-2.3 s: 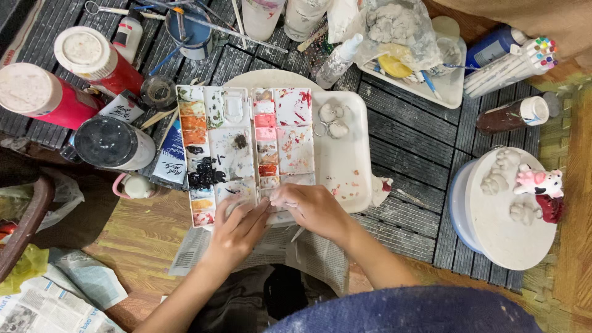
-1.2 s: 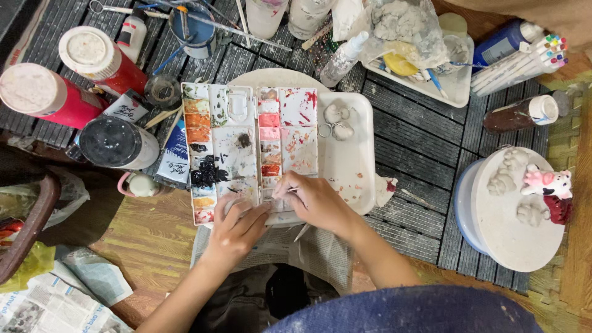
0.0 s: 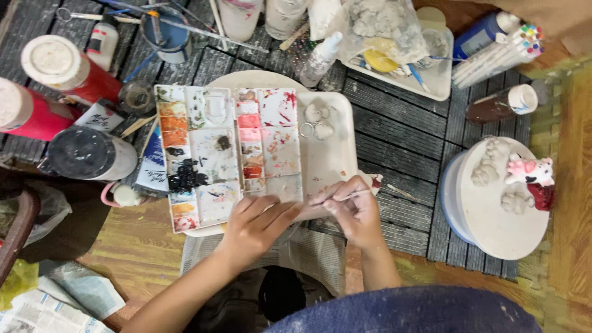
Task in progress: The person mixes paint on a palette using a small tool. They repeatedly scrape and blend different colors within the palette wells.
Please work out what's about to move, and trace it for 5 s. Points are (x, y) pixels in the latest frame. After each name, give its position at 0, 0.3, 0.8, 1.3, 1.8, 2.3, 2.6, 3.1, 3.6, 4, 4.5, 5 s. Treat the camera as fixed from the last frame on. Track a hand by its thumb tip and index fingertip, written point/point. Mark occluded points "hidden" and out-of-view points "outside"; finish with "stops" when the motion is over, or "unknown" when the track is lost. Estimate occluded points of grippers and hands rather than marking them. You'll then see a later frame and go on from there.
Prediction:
thin pale pink scraping tool: (344, 197) (380, 191) (332, 192) (287, 210) (283, 222) (285, 221) (288, 223) (281, 216) (280, 212) (280, 209) (274, 203) (280, 201)
left hand: (284, 222)/(296, 204) (322, 199)/(312, 190) (237, 202)/(240, 192) (257, 231)/(248, 218) (258, 233)/(250, 219) (254, 235)/(248, 220) (255, 232)/(249, 216) (254, 231)/(250, 214) (255, 230)/(251, 217) (256, 229)/(253, 213) (255, 230)/(251, 216) (254, 228)/(250, 219)
right hand: (328, 201)/(340, 199) (371, 187)/(380, 187) (326, 192)/(329, 189) (284, 214)/(288, 209) (270, 223)/(279, 223) (274, 218)/(280, 221) (276, 215)/(284, 222) (274, 217)/(272, 215) (277, 215)/(279, 213) (271, 216)/(280, 209) (256, 204)/(272, 199) (266, 205)/(280, 200)

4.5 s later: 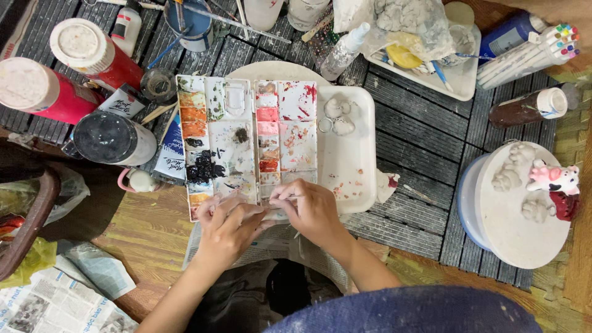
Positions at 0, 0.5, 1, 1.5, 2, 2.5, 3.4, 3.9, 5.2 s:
paint-stained white folding palette: (250, 146) (250, 145) (251, 145) (245, 145) (245, 145) (242, 145) (242, 146) (241, 146) (234, 148)
thin pale pink scraping tool: (289, 198) (295, 196) (299, 203) (297, 197) (298, 217) (296, 224) (298, 217) (291, 221) (390, 205)
left hand: (268, 223)/(265, 209) (267, 221)/(263, 212) (267, 223)/(262, 212) (269, 222)/(262, 214) (271, 224)/(262, 214) (272, 225)/(266, 211) (272, 226)/(265, 210) (272, 226)/(265, 210) (348, 210)/(353, 198)
right hand: (271, 198)/(287, 194) (280, 199)/(295, 195) (284, 203)/(301, 199) (279, 197)/(293, 195) (278, 211)/(291, 208) (275, 214)/(292, 218) (277, 211)/(290, 211) (272, 209)/(283, 211) (370, 198)/(383, 202)

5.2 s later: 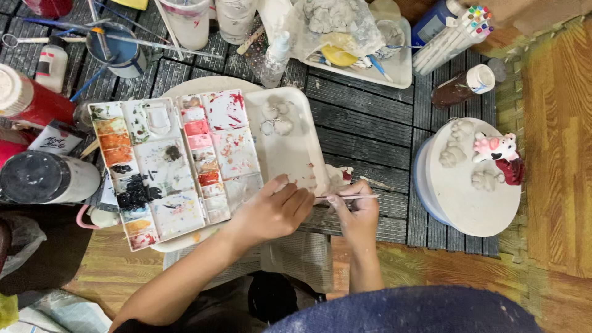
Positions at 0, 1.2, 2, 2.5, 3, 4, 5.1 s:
paint-stained white folding palette: (178, 165) (188, 143) (189, 156) (189, 159) (188, 163) (188, 161) (194, 163)
thin pale pink scraping tool: (350, 197) (324, 194) (237, 193) (244, 192) (258, 179) (315, 173) (258, 199)
white rectangular tray with paint flecks: (289, 153) (283, 177) (271, 160) stops
left hand: (303, 208)/(305, 195) (219, 240)/(214, 219) (226, 227)/(200, 196) (224, 224)/(202, 198) (202, 200)/(207, 193) (288, 210)/(292, 199) (209, 224)/(212, 209)
right hand: (330, 194)/(343, 195) (313, 189)/(318, 185) (232, 196)/(234, 188) (235, 188)/(239, 185) (251, 178)/(255, 172) (293, 172)/(301, 166) (242, 205)/(250, 194)

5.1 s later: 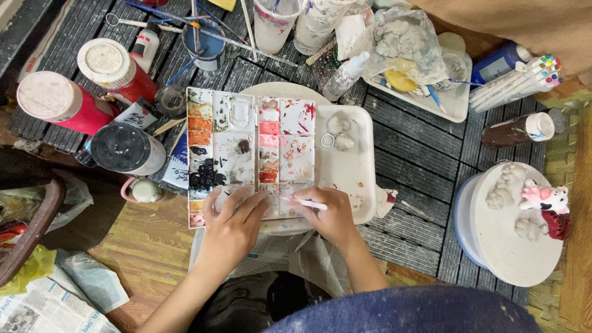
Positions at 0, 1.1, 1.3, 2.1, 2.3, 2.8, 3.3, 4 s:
thin pale pink scraping tool: (305, 203) (307, 202) (313, 196) (296, 202) (292, 204) (293, 205) stops
right hand: (289, 205)/(299, 196) (292, 200)/(298, 194) (299, 195)/(304, 190) (283, 199)/(288, 195) (280, 200)/(291, 204) (283, 201)/(293, 205) (281, 206)/(288, 208) (281, 205)/(286, 204)

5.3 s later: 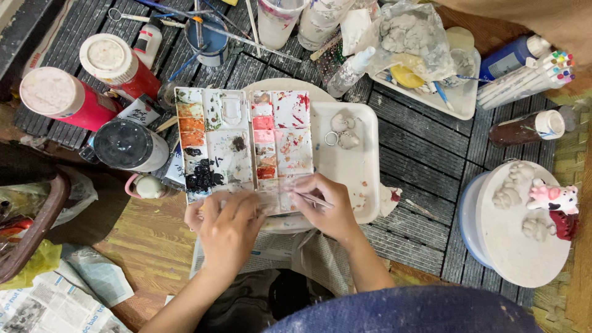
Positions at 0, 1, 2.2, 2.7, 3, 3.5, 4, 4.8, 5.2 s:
thin pale pink scraping tool: (311, 197) (397, 217) (350, 210) (350, 211) (349, 210) (300, 171) (292, 172) (292, 158) (293, 154)
left hand: (263, 212)/(256, 200) (341, 214)/(355, 203) (257, 168)/(259, 166) (263, 161)/(260, 154) (262, 160)/(256, 152) stops
right hand: (292, 196)/(299, 193) (381, 207)/(391, 208) (336, 205)/(346, 202) (336, 205)/(345, 203) (336, 205)/(344, 203) (283, 171)/(291, 164) (282, 171)/(288, 167) (285, 165)/(284, 155) (283, 163)/(286, 156)

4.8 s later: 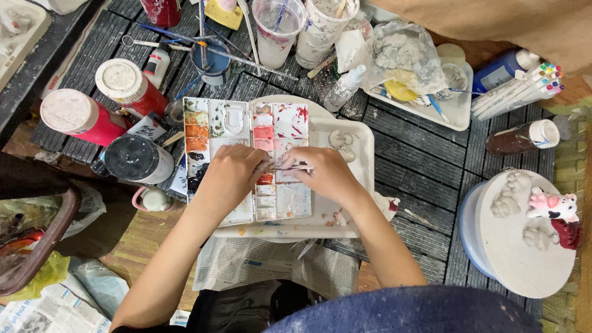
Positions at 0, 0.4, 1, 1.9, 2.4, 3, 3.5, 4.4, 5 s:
thin pale pink scraping tool: (295, 167) (296, 164) (300, 162) (301, 167) (301, 170) (301, 172) (302, 171) (342, 169) (293, 183)
left hand: (265, 168)/(261, 161) (264, 168)/(263, 160) (257, 175)/(261, 162) (258, 177)/(260, 176) (252, 177)/(259, 169) (251, 173)/(253, 170) (250, 183)/(253, 179) (331, 223)/(333, 214) (274, 227)/(262, 198)
right hand: (288, 174)/(288, 165) (287, 172)/(290, 165) (288, 170)/(288, 165) (292, 173)/(297, 166) (291, 174)/(297, 167) (290, 175)/(299, 168) (292, 174)/(299, 166) (328, 171)/(335, 164) (286, 187)/(285, 182)

